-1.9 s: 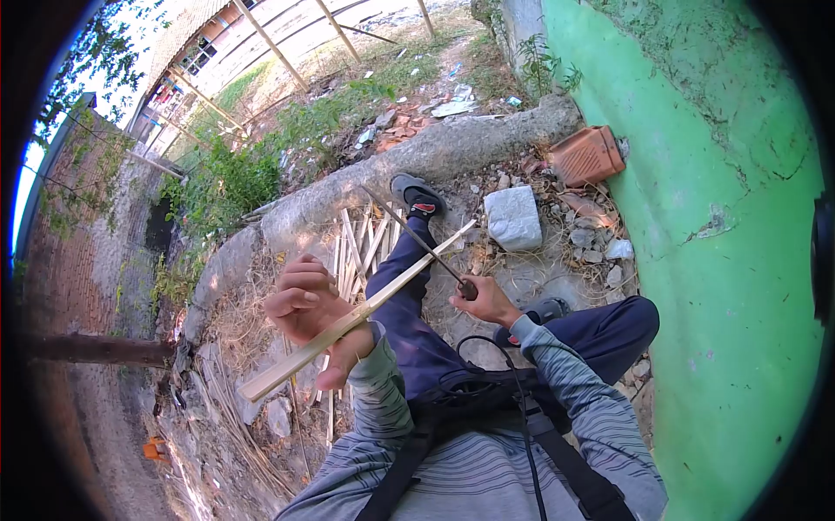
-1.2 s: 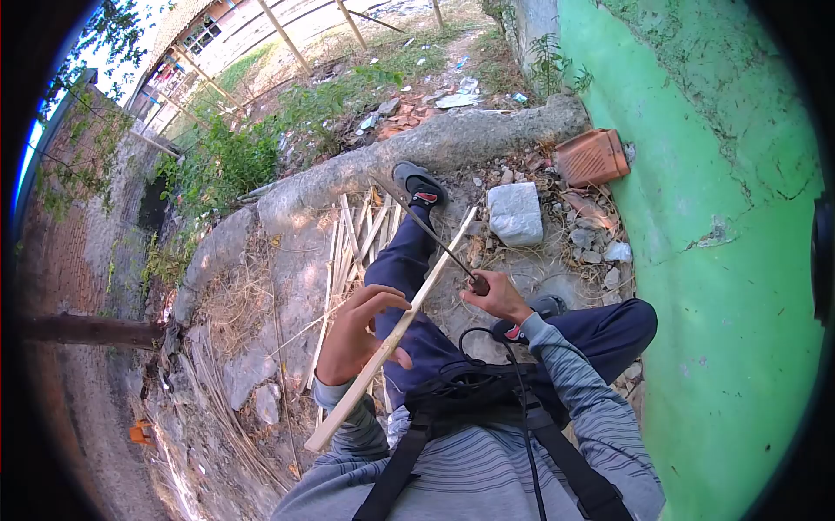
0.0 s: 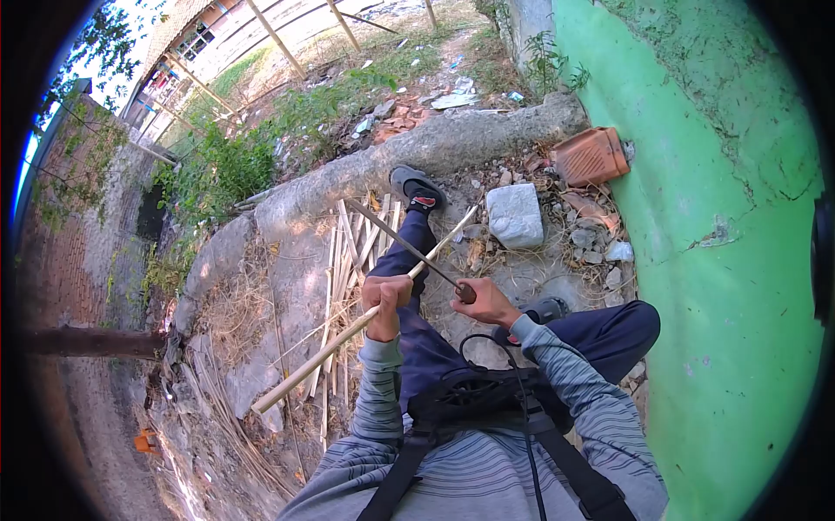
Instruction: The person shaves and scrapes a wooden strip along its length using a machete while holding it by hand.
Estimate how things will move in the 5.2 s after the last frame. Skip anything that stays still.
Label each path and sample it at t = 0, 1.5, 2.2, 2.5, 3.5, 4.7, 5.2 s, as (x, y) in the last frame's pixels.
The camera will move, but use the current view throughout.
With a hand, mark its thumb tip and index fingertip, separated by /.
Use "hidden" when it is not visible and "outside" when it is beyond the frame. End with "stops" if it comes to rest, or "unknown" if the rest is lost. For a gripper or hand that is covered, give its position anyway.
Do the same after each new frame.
long wooden strip: (374, 310) (364, 301) (367, 299) (367, 301) (370, 256) (396, 294) (388, 291)
machete with dark handle: (410, 249) (430, 242) (475, 247) (446, 242) (503, 243) (459, 253) (439, 249)
left hand: (383, 285)/(389, 308) (371, 269)/(382, 302) (373, 267)/(384, 295) (377, 271)/(384, 299) (301, 271)/(340, 279) (297, 307)/(346, 319) (294, 305)/(340, 320)
right hand: (454, 304)/(462, 296) (459, 288)/(469, 290) (481, 279)/(492, 285) (474, 283)/(484, 284) (509, 284)/(518, 290) (488, 316)/(497, 316) (486, 311)/(492, 306)

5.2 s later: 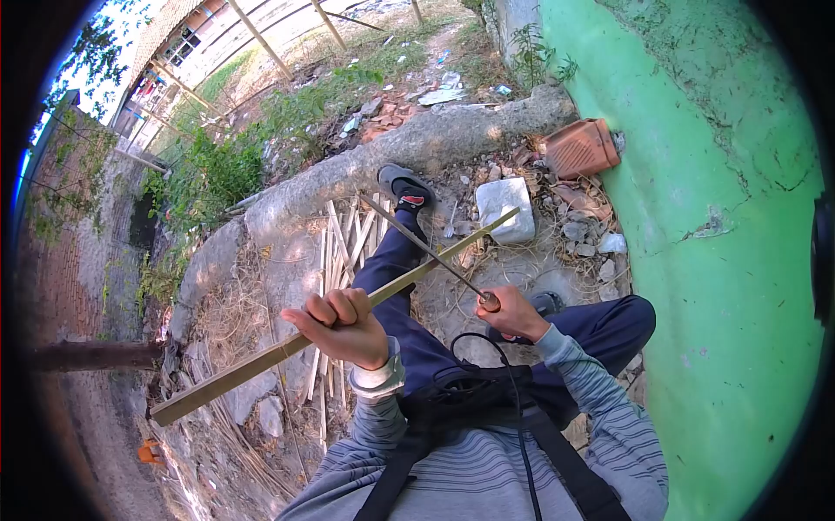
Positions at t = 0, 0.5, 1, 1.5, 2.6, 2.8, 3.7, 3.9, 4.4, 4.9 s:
long wooden strip: (373, 298) (378, 297) (362, 288) (357, 292) (369, 292) (365, 287) (384, 297) stops
machete with dark handle: (427, 250) (462, 235) (443, 230) (467, 231) (517, 228) (494, 236) (457, 233) (439, 236) (455, 234) (474, 234)
left hand: (279, 316)/(326, 329) (285, 319)/(330, 332) (271, 306)/(313, 322) (271, 305)/(311, 323) (280, 304)/(321, 326) (277, 301)/(316, 312) (292, 316)/(337, 335) (289, 312)/(333, 333) (300, 319)/(343, 338) (293, 313)/(337, 334)
right hand: (476, 311)/(483, 306) (488, 283)/(497, 285) (478, 281)/(488, 282) (490, 274)/(497, 272) (521, 277)/(525, 283) (503, 281)/(510, 288) (492, 290)/(501, 290) (484, 297)/(495, 296) (494, 289)/(502, 288) (499, 281)/(506, 281)

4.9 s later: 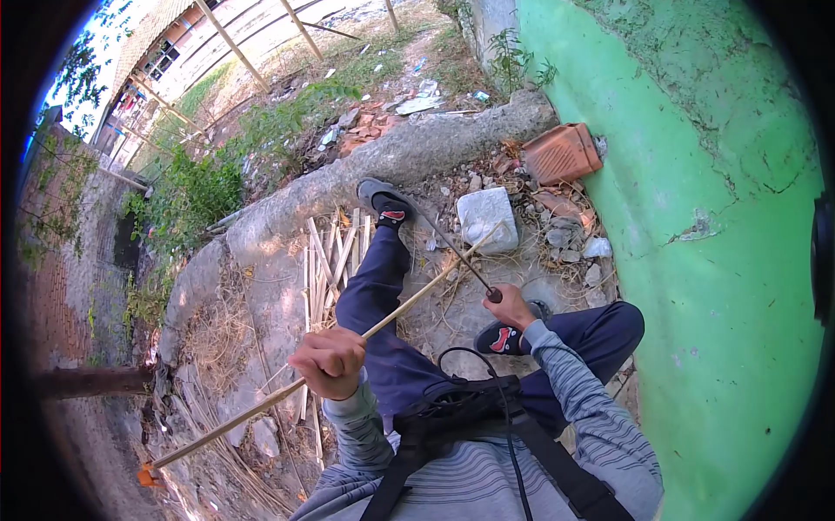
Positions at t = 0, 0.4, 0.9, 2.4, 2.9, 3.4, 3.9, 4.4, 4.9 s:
long wooden strip: (368, 335) (362, 334) (360, 331) (350, 314) (345, 315) (356, 321) (372, 336) stops
machete with dark handle: (457, 251) (461, 247) (471, 249) (498, 243) (512, 264) (478, 262) (378, 307) (397, 285) (395, 274)
left hand: (280, 360)/(326, 373) (274, 356)/(321, 373) (273, 350)/(320, 366) (262, 322)/(306, 348) (251, 333)/(300, 338) (263, 396)/(314, 334) (287, 420)/(334, 373) (294, 425)/(337, 382) (292, 424)/(336, 380)
right hand: (484, 298)/(492, 297) (487, 296)/(494, 295) (493, 296)/(499, 294) (502, 293)/(506, 299) (501, 287)/(506, 291) (491, 288)/(493, 311) (452, 350)/(462, 351) (456, 328)/(467, 338) (449, 324)/(456, 330)

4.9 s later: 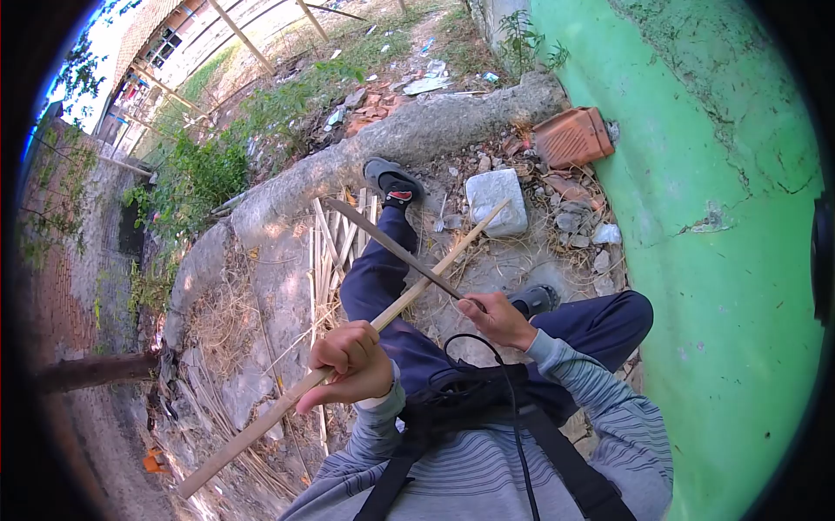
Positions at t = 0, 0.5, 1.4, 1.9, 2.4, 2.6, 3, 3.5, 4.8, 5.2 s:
long wooden strip: (378, 323) (369, 322) (359, 317) (354, 314) (354, 312) (355, 317) (357, 313) (359, 313) (385, 336) (388, 338)
machete with dark handle: (403, 255) (425, 240) (425, 235) (438, 231) (447, 232) (496, 220) (495, 230) (502, 223) (494, 224) (491, 226)
right hand: (458, 308)/(464, 315) (464, 287)/(471, 299) (466, 277)/(475, 288) (476, 272)/(484, 281) (481, 273)/(489, 285) (510, 249)/(518, 269) (502, 275)/(513, 283) (513, 271)/(523, 274) (511, 268)/(520, 269) (507, 266)/(516, 268)

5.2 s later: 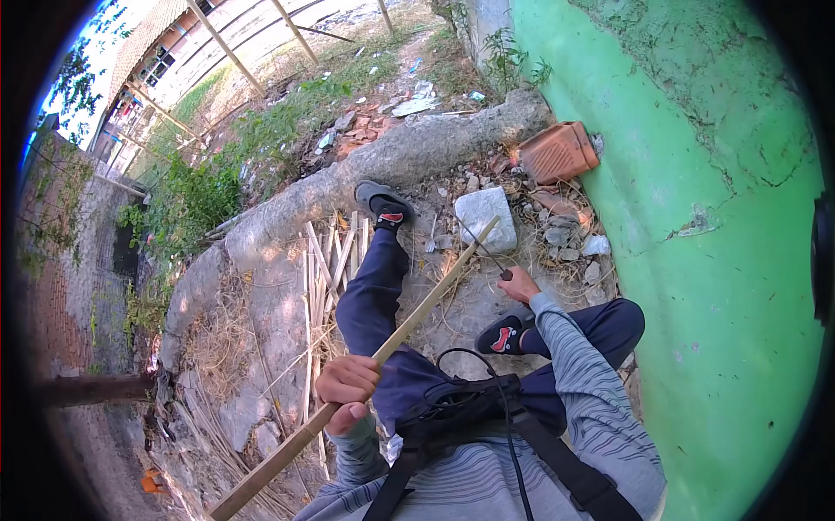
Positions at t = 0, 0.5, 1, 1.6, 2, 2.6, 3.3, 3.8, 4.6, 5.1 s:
long wooden strip: (382, 354) (385, 358) (379, 349) (382, 349) (375, 346) (364, 339) (343, 333) stops
machete with dark handle: (480, 245) (484, 239) (451, 245) (440, 255) (474, 257) (477, 253) (431, 244) stops
left hand: (362, 412)/(345, 403) (368, 418)/(350, 405) (331, 387)/(349, 394) (333, 385)/(350, 394) (326, 380)/(340, 390) (312, 371)/(326, 383) (283, 356)/(299, 370) stops
right hand: (497, 282)/(506, 285) (501, 280)/(512, 284) (488, 293)/(499, 292) (483, 299)/(490, 297) (488, 291)/(498, 293) (486, 283)/(494, 284) (467, 291)/(477, 290) stops

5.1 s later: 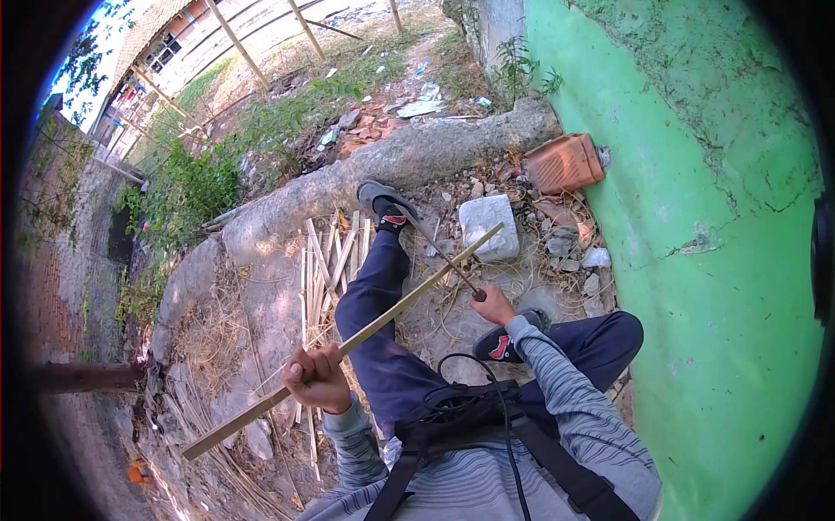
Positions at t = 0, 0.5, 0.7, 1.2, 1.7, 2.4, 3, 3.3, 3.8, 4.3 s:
right hand: (470, 302)/(479, 300) (480, 295)/(487, 293) (484, 295)/(489, 293) (482, 297)/(489, 296) (482, 297)/(489, 296) (479, 301)/(488, 300) (477, 304)/(484, 303) (471, 304)/(478, 302) (478, 298)/(483, 297) (486, 289)/(490, 288)

